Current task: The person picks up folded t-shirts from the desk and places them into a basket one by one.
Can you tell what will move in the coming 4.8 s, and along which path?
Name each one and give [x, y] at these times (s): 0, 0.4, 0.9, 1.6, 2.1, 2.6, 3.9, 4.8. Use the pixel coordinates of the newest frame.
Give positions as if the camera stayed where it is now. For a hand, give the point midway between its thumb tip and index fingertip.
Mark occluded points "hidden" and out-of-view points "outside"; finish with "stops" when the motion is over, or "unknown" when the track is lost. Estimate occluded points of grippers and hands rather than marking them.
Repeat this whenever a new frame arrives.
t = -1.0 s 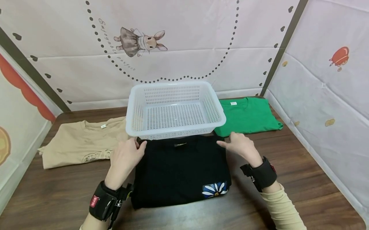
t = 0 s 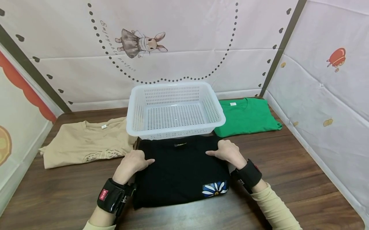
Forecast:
black folded t-shirt: [182, 169] [182, 170] [182, 174] [182, 171] [179, 142] [176, 121] [173, 91] [175, 105]
left hand: [142, 163] [141, 160] [141, 162] [133, 168] [134, 138] [129, 118] [130, 90] [135, 105]
right hand: [206, 153] [206, 151] [207, 149] [211, 150] [212, 131] [211, 111] [203, 80] [198, 96]

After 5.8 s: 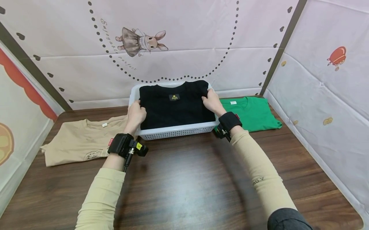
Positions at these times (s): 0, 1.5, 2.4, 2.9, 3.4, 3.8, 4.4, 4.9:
beige folded t-shirt: [90, 140] [90, 140] [90, 141] [90, 142] [93, 154] [94, 166] [96, 174] [116, 172]
left hand: [134, 103] [128, 103] [123, 126] [126, 135] [131, 144] [135, 154] [141, 162] [155, 169]
right hand: [197, 94] [185, 106] [181, 127] stops

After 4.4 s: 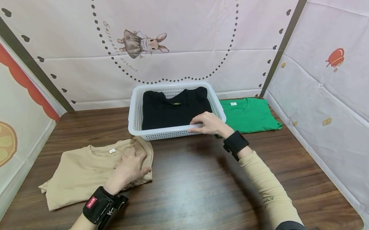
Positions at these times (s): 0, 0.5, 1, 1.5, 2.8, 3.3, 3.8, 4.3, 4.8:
beige folded t-shirt: [98, 173] [118, 171] [140, 169] [159, 165] [162, 164] [163, 164] [166, 173] [168, 170] [171, 158]
left hand: [142, 162] [156, 168] [176, 165] [193, 162] [122, 152] [127, 157] [136, 161] [138, 158] [141, 152]
right hand: [183, 130] [183, 130] [182, 130] [182, 130] [197, 144] [192, 149] [186, 156] [191, 151] [198, 141]

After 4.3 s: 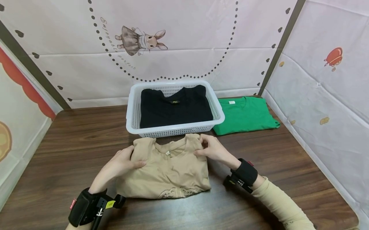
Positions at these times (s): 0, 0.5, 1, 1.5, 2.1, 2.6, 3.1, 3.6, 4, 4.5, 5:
beige folded t-shirt: [166, 169] [170, 157] [171, 131] [170, 109] [173, 94] [175, 98] [177, 105] [177, 107] stops
left hand: [136, 157] [139, 151] [134, 126] [130, 101] [133, 91] [138, 93] [142, 99] [137, 100] [137, 99] [160, 115] [163, 128]
right hand: [190, 150] [197, 139] [205, 117] [205, 96] [203, 78] [201, 83] [198, 92] [198, 93] [205, 91] [216, 101] [215, 115]

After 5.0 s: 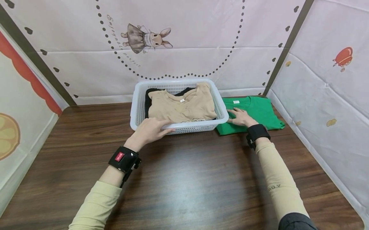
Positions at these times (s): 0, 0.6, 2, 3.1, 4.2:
green folded t-shirt: [250, 114] [252, 126] [254, 144] [252, 144] [241, 152]
left hand: [167, 126] [167, 127] [169, 124] [216, 157] [202, 164]
right hand: [219, 114] [222, 125] [229, 145] [256, 135] [244, 140]

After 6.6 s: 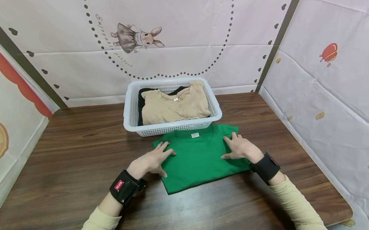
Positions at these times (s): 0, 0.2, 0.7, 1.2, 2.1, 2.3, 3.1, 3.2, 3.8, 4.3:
green folded t-shirt: [198, 157] [194, 158] [186, 160] [180, 161] [180, 161] [180, 161] [180, 164] stops
left hand: [164, 164] [160, 165] [150, 166] [142, 168] [139, 158] [143, 158] [142, 159] [141, 158] [140, 158] [137, 158]
right hand: [215, 146] [211, 147] [203, 149] [197, 150] [203, 145] [201, 146] [200, 145] [200, 145] [198, 145] [199, 142]

